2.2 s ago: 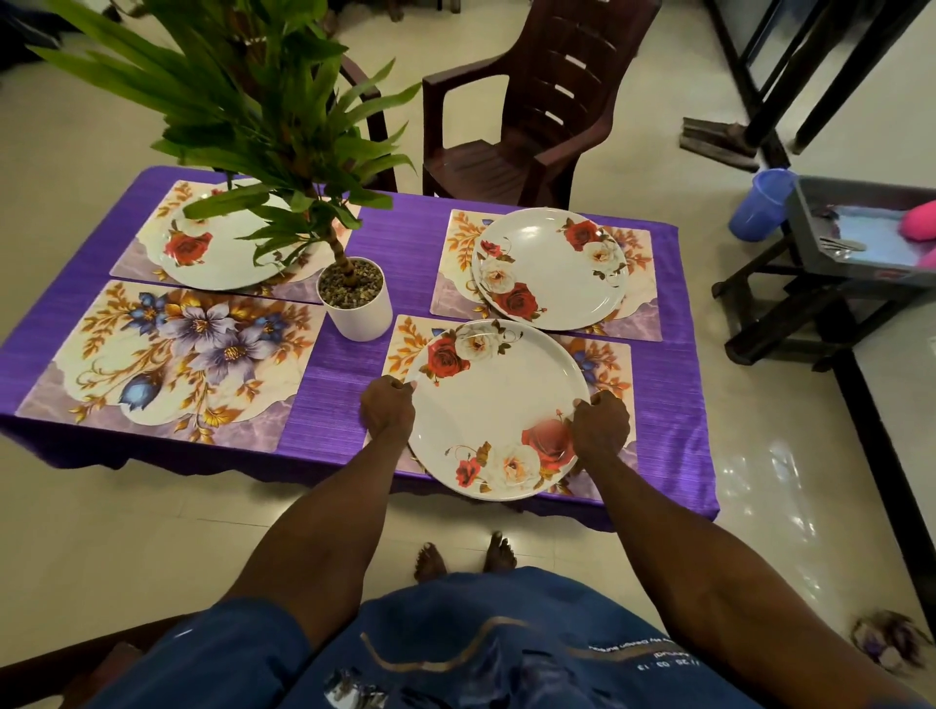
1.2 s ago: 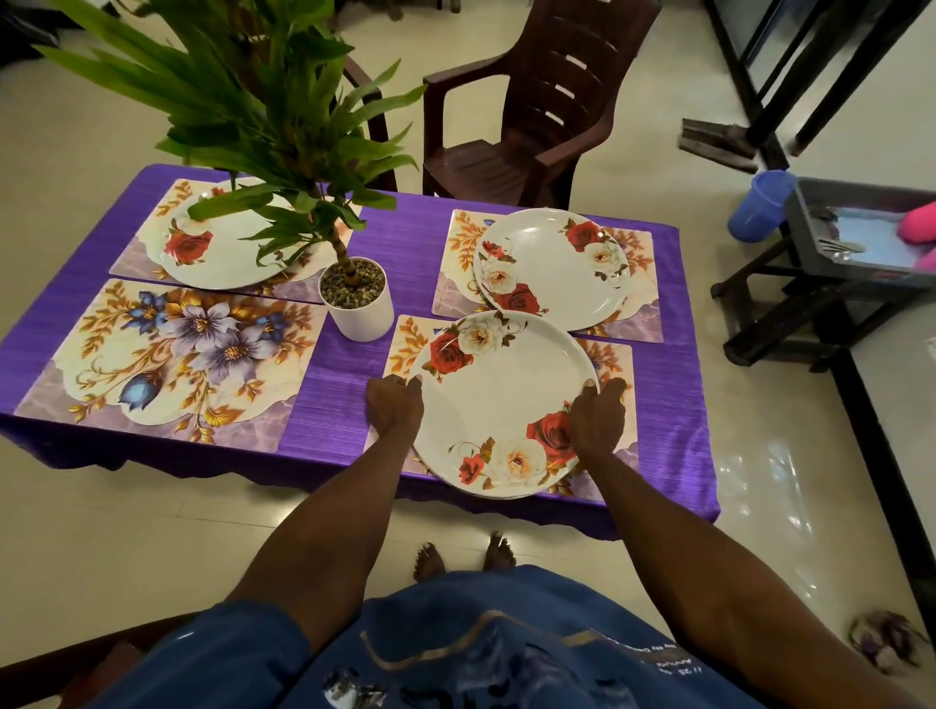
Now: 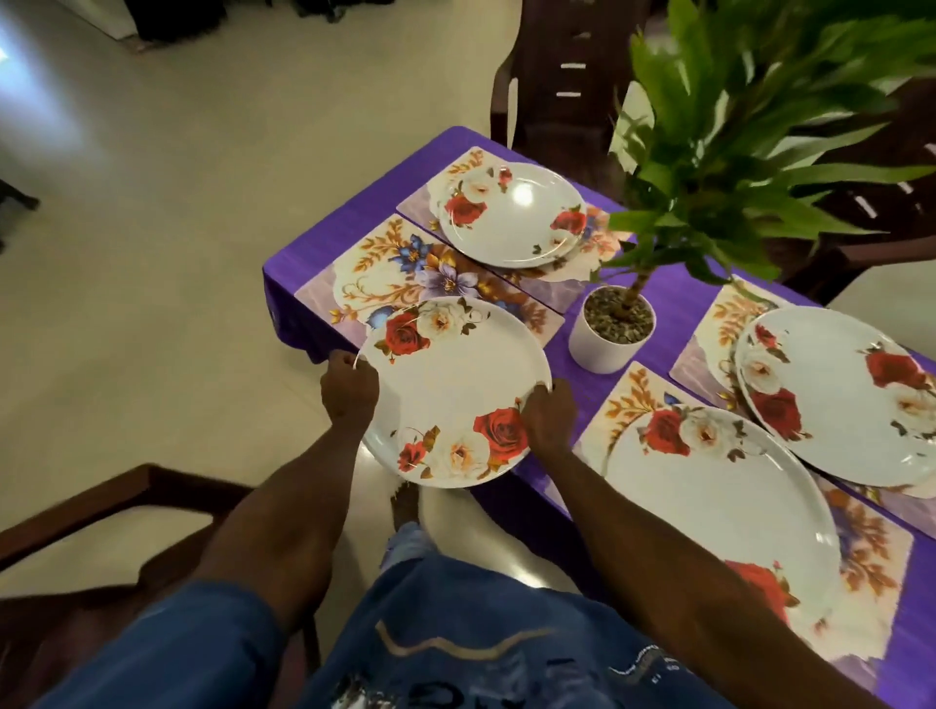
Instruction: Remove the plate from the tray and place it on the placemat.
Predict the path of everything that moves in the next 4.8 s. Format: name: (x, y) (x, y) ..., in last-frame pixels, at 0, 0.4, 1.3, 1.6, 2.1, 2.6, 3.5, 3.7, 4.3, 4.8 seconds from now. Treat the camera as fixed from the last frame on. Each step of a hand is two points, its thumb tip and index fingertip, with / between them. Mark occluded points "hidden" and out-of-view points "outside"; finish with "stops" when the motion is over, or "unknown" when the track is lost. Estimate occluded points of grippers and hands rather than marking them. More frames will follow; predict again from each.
white plate with roses: (452, 392) (409, 302) (403, 299) (401, 299) (399, 300) (410, 311) (415, 312) stops
left hand: (360, 359)/(353, 362) (347, 274)/(347, 282) (354, 267)/(349, 272) (352, 266)/(346, 270) (351, 268)/(347, 270) (362, 278)/(358, 279) (368, 279)/(363, 278) (367, 277)/(363, 277) (366, 280)/(364, 284) (371, 281)/(368, 289)
right hand: (546, 384)/(546, 387) (504, 324)/(514, 326) (494, 321)/(503, 327) (492, 322)/(500, 327) (489, 328)/(501, 329) (502, 341)/(513, 343) (507, 341)/(517, 344) (505, 338)/(517, 340) (508, 340)/(523, 344) (510, 339)/(525, 342)

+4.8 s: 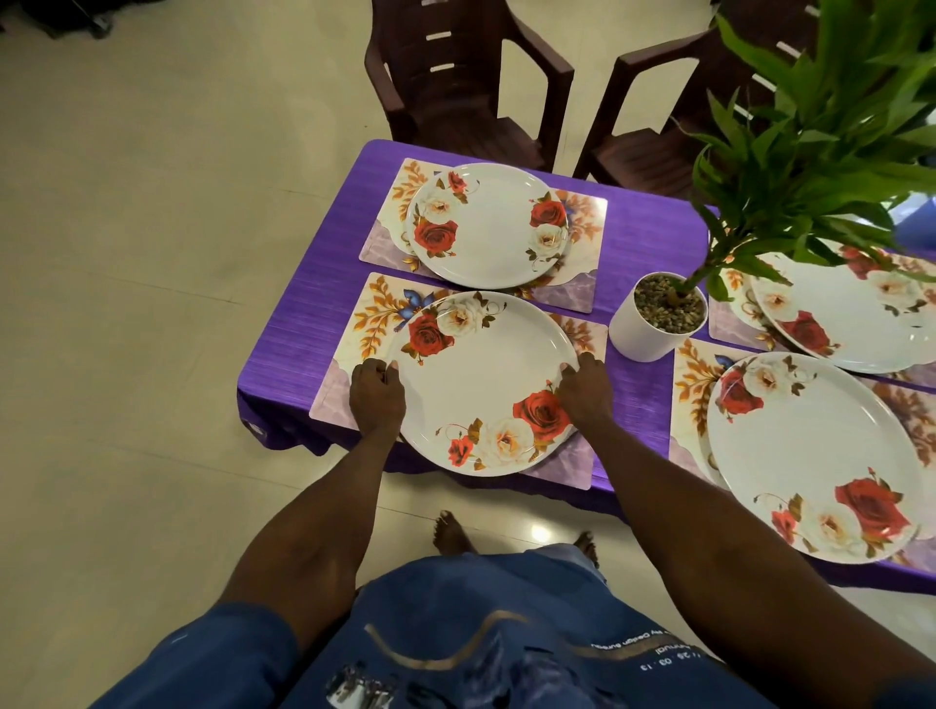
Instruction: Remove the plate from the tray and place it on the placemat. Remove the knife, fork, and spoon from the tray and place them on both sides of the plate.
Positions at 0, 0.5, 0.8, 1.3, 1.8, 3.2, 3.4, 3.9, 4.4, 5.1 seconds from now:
white plate with roses: (484, 383) (479, 382) (481, 382) (492, 389) (518, 403) hidden hidden hidden hidden hidden
left hand: (389, 361)/(384, 368) (389, 360)/(379, 365) (383, 365)/(365, 364) (409, 388)/(372, 384) (729, 471)/(712, 448) outside outside outside outside outside
right hand: (567, 365)/(577, 361) (558, 366)/(579, 359) (568, 370)/(592, 363) (569, 394)/(574, 386) (787, 489)/(785, 474) outside outside outside outside outside

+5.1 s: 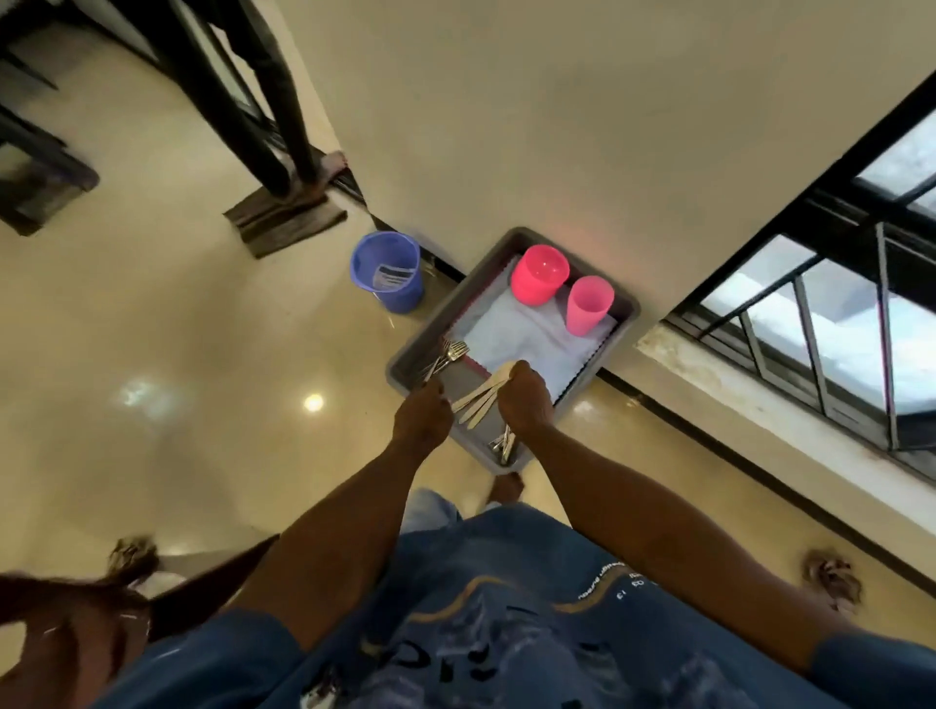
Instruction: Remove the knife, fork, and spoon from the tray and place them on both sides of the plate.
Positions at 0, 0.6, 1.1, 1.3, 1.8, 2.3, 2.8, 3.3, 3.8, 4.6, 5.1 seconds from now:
left hand: (441, 402)/(441, 397) (440, 357)/(442, 357) (443, 371)/(446, 370) (448, 378)/(450, 377) (462, 380)/(462, 387) (464, 378)/(464, 387) (474, 385)/(476, 393) (483, 394)/(472, 398) (483, 399)/(477, 398) (471, 397)/(477, 396) (478, 399)/(480, 408)
right hand: (517, 393)/(512, 382) (505, 400)/(512, 390) (493, 434)/(497, 431) (498, 432)/(499, 428) (485, 419)/(479, 418) (488, 410)/(485, 400) (486, 409)/(479, 395) (486, 411)/(481, 393) (487, 413)/(480, 397) (481, 417)/(477, 403) (483, 427)/(480, 413)

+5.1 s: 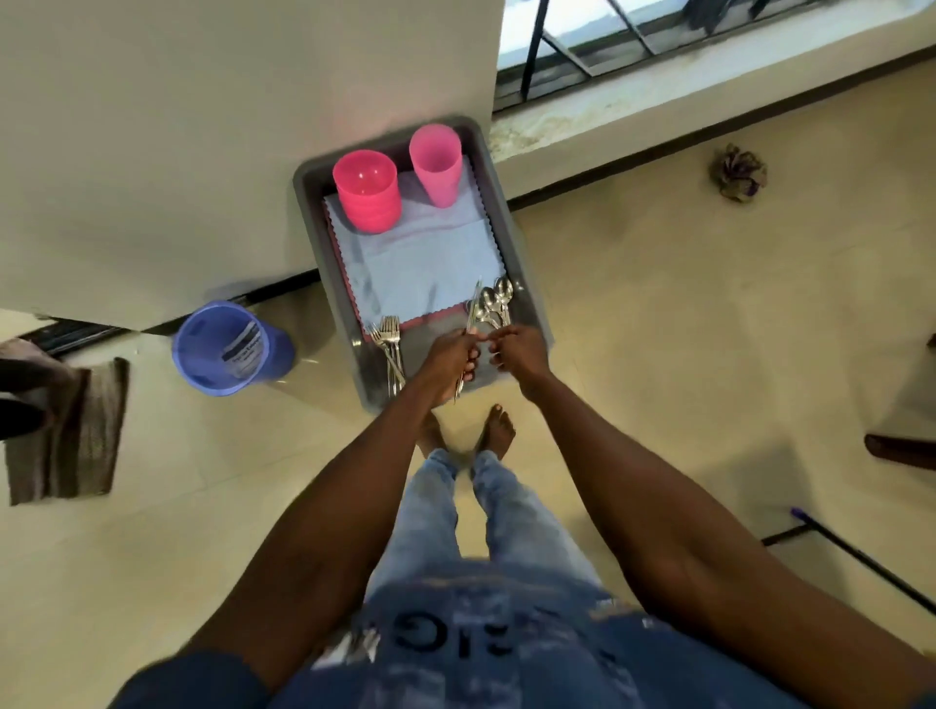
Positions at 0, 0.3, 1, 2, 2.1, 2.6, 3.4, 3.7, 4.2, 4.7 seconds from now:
bunch of steel table knives: (469, 339) (530, 398) outside outside outside outside outside outside outside outside
left hand: (476, 339)/(485, 343) (530, 400)/(543, 409) outside outside outside outside outside outside outside outside
right hand: (506, 352)/(489, 346) (572, 413)/(559, 403) outside outside outside outside outside outside outside outside

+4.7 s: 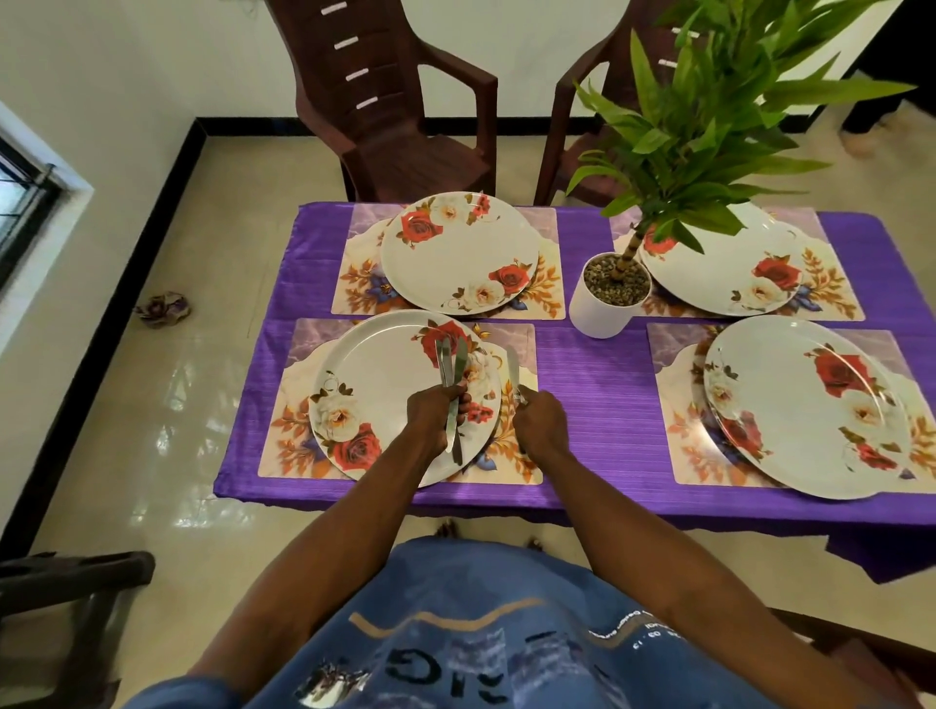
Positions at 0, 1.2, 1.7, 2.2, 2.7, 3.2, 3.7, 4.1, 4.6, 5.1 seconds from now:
bunch of steel table knives: (452, 395) (585, 404) (779, 426) (856, 410) (878, 387) (889, 392) (878, 402) (869, 417) (873, 421) outside
steel table knife: hidden hidden (795, 454) (916, 408) (912, 409) (893, 401) (909, 406) (909, 411) (905, 410) hidden
left hand: (464, 388)/(467, 396) (601, 401)/(601, 405) (817, 425)/(803, 436) (894, 400)/(872, 403) (914, 373)/(888, 377) (914, 369)/(899, 379) (909, 383)/(882, 393) (893, 403)/(879, 408) (895, 405)/(883, 410) outside
right hand: (521, 402)/(517, 390) (624, 403)/(613, 409) (814, 440)/(800, 442) (932, 417)/(916, 411) (928, 412)/(920, 410) (927, 413)/(911, 411) (928, 406)/(908, 408) (927, 398)/(914, 414) (928, 410)/(911, 398) outside

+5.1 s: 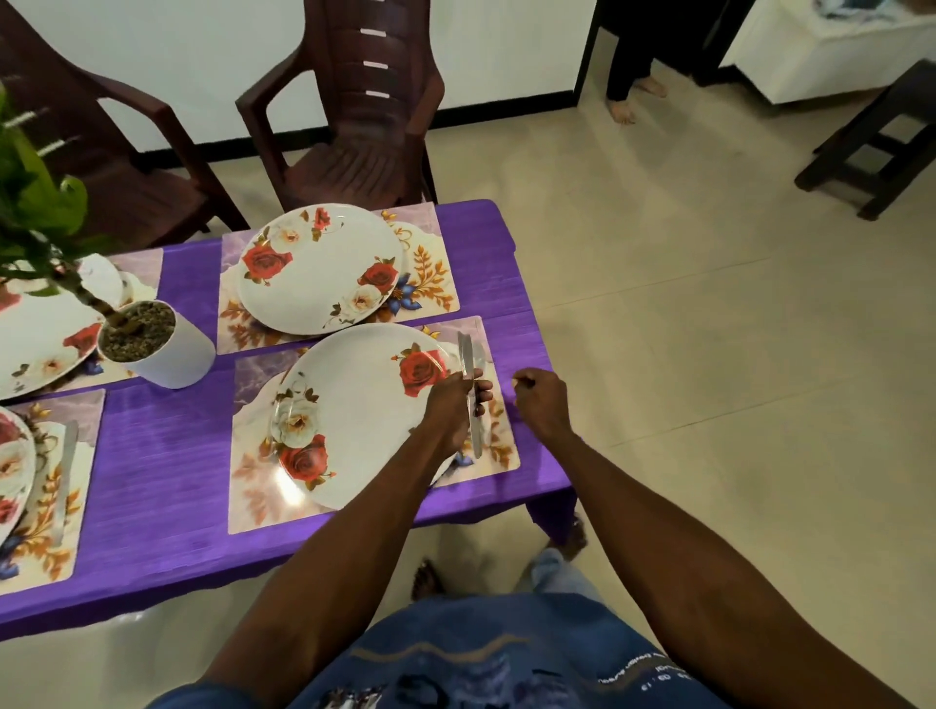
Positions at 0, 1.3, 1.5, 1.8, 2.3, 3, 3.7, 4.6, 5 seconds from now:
bunch of steel table knives: (471, 392) (612, 216) (565, 182) (503, 157) (443, 134) (326, 204) (299, 251) (314, 235) (315, 238)
steel table knife: hidden (623, 207) (586, 173) (516, 152) (439, 119) (300, 171) (224, 258) (250, 262) (246, 270)
left hand: (473, 385)/(484, 377) (616, 205)/(614, 207) (567, 171)/(566, 174) (499, 148)/(503, 146) (431, 129)/(432, 123) (307, 210)/(307, 197) (294, 260)/(283, 251) (309, 244)/(298, 239) (311, 245)/(301, 242)
right hand: (521, 386)/(512, 382) (625, 213)/(626, 212) (592, 177)/(587, 174) (523, 155)/(513, 153) (443, 117)/(437, 121) (302, 169)/(302, 172) (219, 263)/(221, 252) (246, 263)/(251, 262) (236, 270)/(244, 270)

